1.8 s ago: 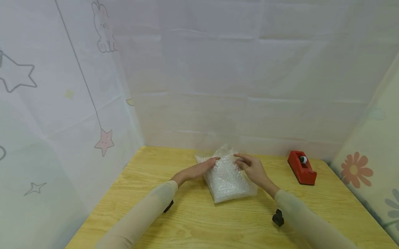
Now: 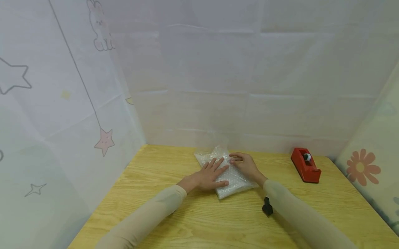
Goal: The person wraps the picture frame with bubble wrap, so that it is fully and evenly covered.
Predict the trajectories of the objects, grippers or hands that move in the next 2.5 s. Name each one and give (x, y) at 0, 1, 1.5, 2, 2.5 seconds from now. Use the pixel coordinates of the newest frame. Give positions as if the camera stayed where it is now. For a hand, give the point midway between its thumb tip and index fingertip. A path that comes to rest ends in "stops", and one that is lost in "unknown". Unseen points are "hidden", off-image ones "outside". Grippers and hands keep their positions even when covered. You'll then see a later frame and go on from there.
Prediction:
right hand: (224, 159) (223, 161) (227, 159) (235, 152) unknown

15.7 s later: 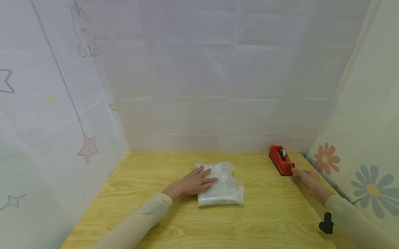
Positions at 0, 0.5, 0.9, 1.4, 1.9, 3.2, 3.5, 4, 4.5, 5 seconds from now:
strip of clear tape: hidden hidden hidden hidden hidden (294, 170) (293, 172) (298, 172) (283, 167) (259, 165)
right hand: (288, 172) (288, 173) (287, 172) (288, 172) (288, 173) (289, 175) (288, 175) (294, 172) (277, 170) (255, 166)

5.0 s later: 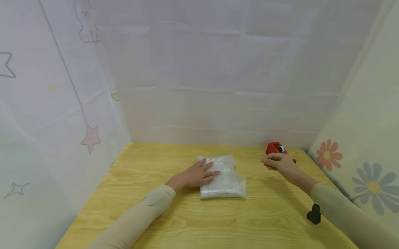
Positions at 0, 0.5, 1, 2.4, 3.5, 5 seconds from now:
strip of clear tape: (262, 160) (243, 161) (226, 166) (222, 176) (223, 176) (226, 177)
right hand: (258, 161) (239, 161) (222, 167) (219, 178) (220, 178) (226, 181)

